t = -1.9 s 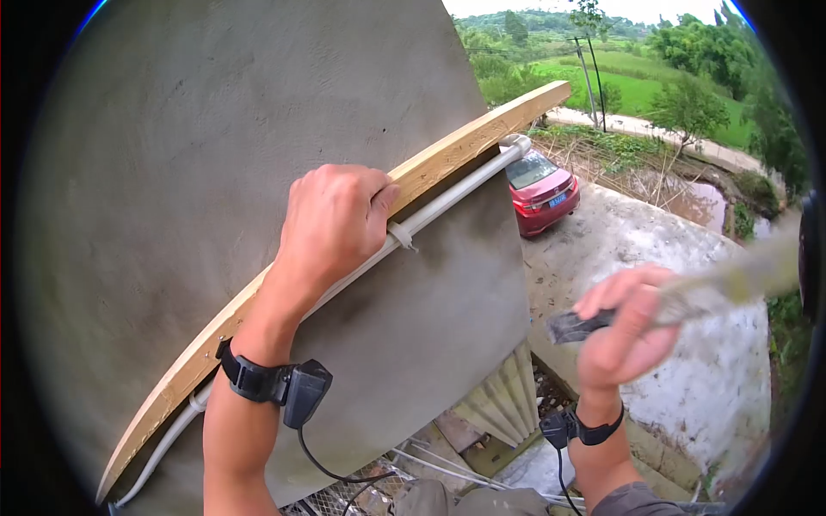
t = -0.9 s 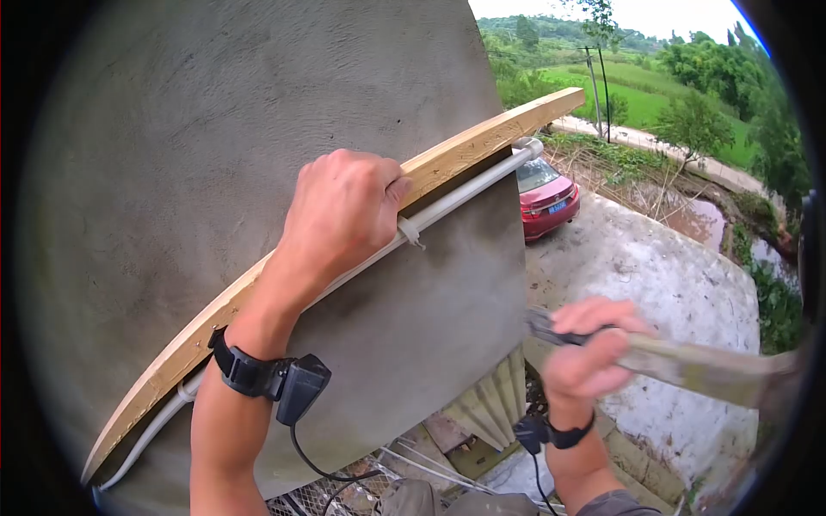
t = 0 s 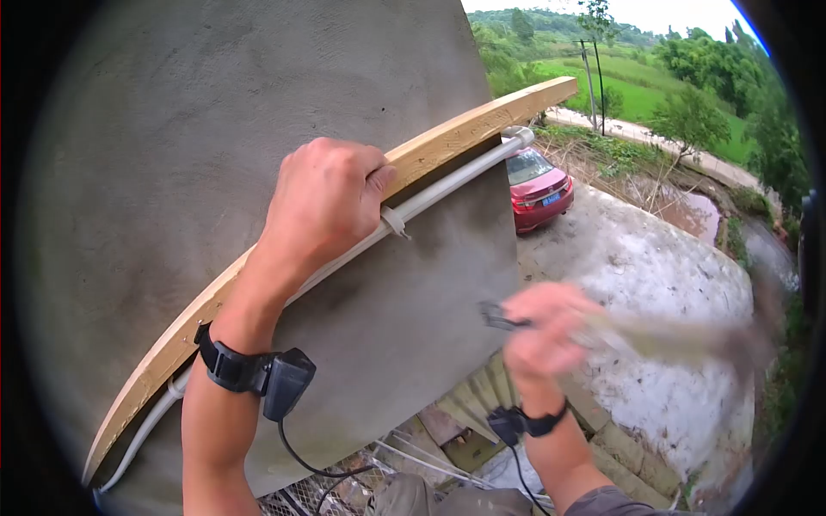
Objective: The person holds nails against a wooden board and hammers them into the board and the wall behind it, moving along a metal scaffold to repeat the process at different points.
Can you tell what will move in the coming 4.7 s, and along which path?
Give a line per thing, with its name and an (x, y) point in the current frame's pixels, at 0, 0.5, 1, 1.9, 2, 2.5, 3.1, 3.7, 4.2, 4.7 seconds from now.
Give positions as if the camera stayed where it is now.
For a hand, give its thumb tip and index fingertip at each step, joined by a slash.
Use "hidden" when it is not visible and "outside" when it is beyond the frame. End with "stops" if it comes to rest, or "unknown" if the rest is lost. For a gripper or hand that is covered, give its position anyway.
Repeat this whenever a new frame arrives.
claw hammer: (658, 338) (507, 226) (554, 228) (436, 406) (364, 460) (150, 503) hidden hidden hidden hidden
left hand: (382, 173)/(374, 175) (381, 170)/(378, 166) (385, 153)/(369, 162) (336, 429)/(367, 450) (320, 453)/(348, 470) (170, 512)/(172, 511) unknown
right hand: (564, 313)/(551, 300) (515, 294)/(512, 285) (508, 281)/(511, 278) (404, 414)/(409, 401) (343, 458)/(354, 457) outside unknown

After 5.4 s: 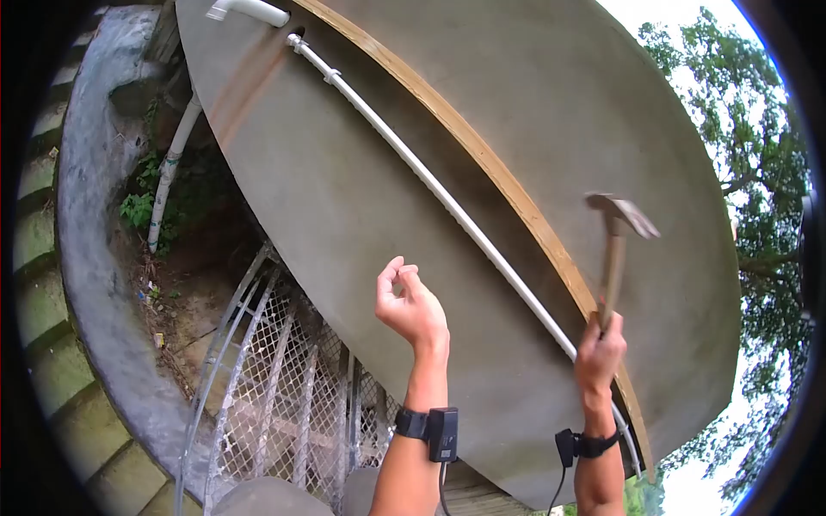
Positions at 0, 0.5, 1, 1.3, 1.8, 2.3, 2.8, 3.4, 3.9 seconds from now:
claw hammer: (613, 264) (563, 268) (577, 261) (625, 358) (595, 333) (576, 287) (560, 272) (579, 276) (602, 289)
left hand: (406, 267)/(402, 255) (385, 259)/(383, 247) (384, 257)/(384, 247) (383, 265)/(385, 257) (389, 263)/(391, 255) (386, 264)/(387, 256) (388, 263)/(390, 254) (408, 248)/(421, 255) (537, 292)/(570, 323)
right hand: (595, 315)/(600, 315) (568, 309)/(576, 311) (570, 310)/(576, 319) (567, 337)/(577, 335) (551, 325)/(559, 325) (556, 315)/(563, 322) (553, 308)/(558, 315) (562, 317)/(565, 324) (559, 358)/(559, 348)

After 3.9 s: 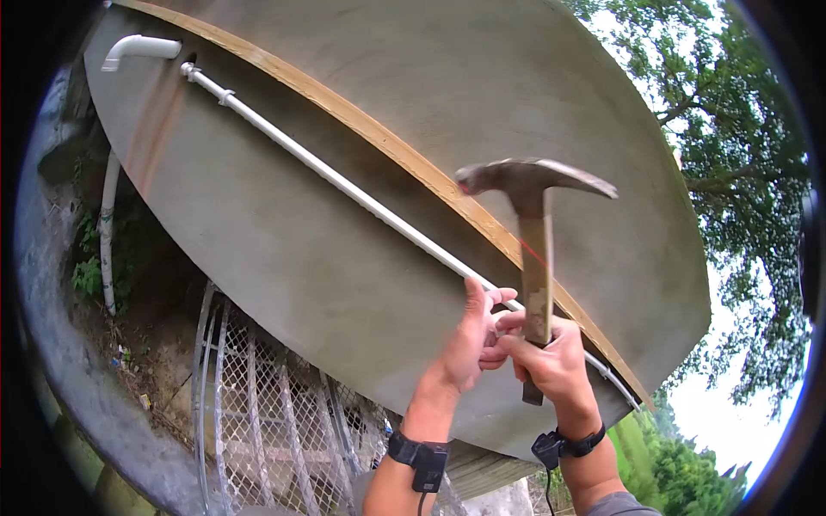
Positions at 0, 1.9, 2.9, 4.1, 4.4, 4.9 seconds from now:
steel nail: hidden (425, 417) hidden (352, 169) (426, 451) (432, 454)
left hand: (463, 278)/(513, 295) (418, 417)/(415, 417) unknown
right hand: (505, 339)/(503, 328) (442, 463)/(437, 470) unknown

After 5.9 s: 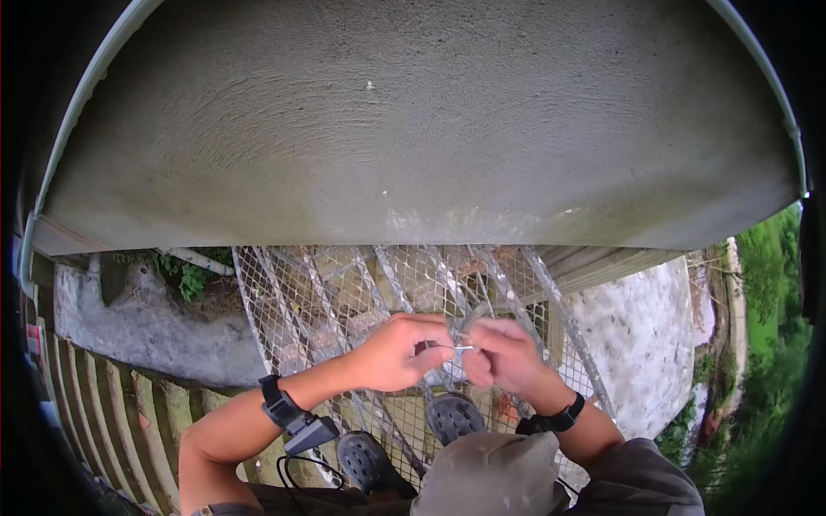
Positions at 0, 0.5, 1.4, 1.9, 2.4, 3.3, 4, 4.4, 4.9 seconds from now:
left hand: (451, 355)/(447, 352) (465, 372)/(470, 374) (450, 386)/(446, 385) (371, 116)/(385, 129) unknown
right hand: (476, 328)/(476, 351) (460, 350)/(459, 358) (453, 374)/(463, 384) (518, 339)/(523, 326) (525, 380)/(533, 365) (782, 278)/(781, 240) (787, 256)/(773, 222) (773, 220)/(764, 197) (777, 219)/(753, 200)

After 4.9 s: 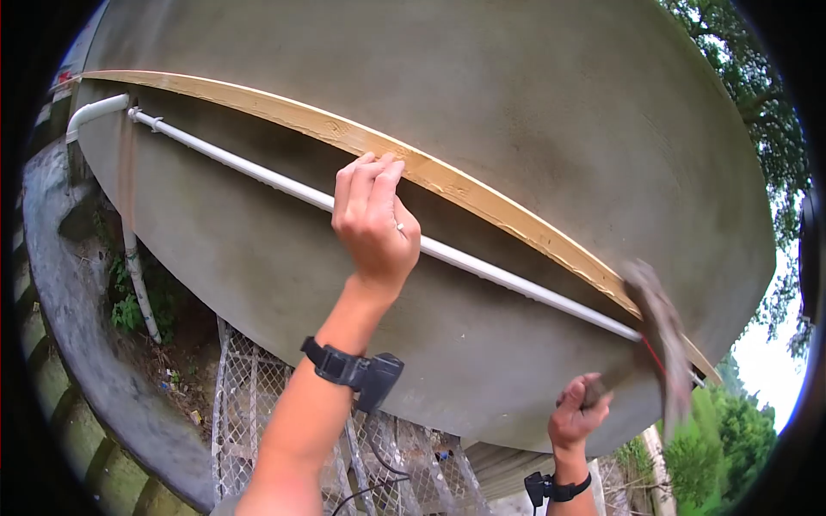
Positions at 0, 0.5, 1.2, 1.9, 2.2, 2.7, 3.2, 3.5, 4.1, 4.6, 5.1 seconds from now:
claw hammer: (632, 365) (631, 386) (598, 390) (638, 402) (592, 312) (641, 433) (567, 323) (592, 352) (580, 311) (541, 299) (585, 292)
steel nail: (400, 227) (391, 239) (389, 236) (391, 241) (390, 238) (390, 242) (388, 237) (389, 236) hidden hidden hidden
left hand: (383, 187)/(399, 160) (375, 201)/(393, 183) (375, 200)/(391, 186) (375, 203)/(391, 191) (373, 199)/(390, 184) (374, 203)/(389, 194) (373, 200)/(390, 190) (374, 201)/(391, 188) (493, 414)/(508, 387) (480, 399)/(486, 390) (469, 384)/(464, 395)
right hand: (577, 381)/(576, 382) (571, 381)/(569, 384) (545, 372)/(554, 370) (582, 378)/(572, 385) (552, 351)/(558, 358) (578, 371)/(576, 376) (545, 354)/(552, 360) (552, 353)/(554, 363) (491, 400)/(498, 383) (462, 388)/(472, 383) (504, 361)/(514, 360)

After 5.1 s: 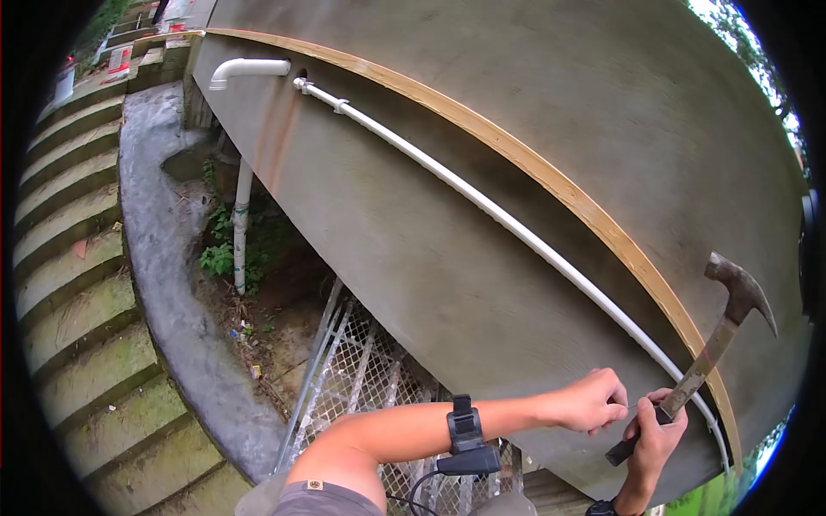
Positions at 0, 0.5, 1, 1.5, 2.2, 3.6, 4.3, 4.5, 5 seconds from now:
claw hammer: (703, 364) (695, 358) (694, 348) (674, 346) (635, 438) (708, 352) (695, 348) (696, 318) (646, 129)
steel nail: hidden (619, 410) (616, 404) (612, 397) (628, 395) (414, 124) (427, 123) (425, 120) (418, 113)
left hand: (623, 413)/(613, 420) (603, 414)/(601, 411) (610, 408)/(609, 396) (588, 403)/(583, 408) (601, 382)/(602, 390) (432, 107)/(428, 106) (443, 101)/(437, 102) (437, 97)/(432, 98) (427, 92)/(422, 93)
right hand: (646, 400)/(651, 401) (631, 409)/(640, 409) (632, 385)/(642, 388) (627, 392)/(631, 394) (639, 394)/(640, 388) (680, 420)/(671, 412) (673, 411)/(667, 404) (675, 389)/(668, 375) (669, 228)/(661, 227)

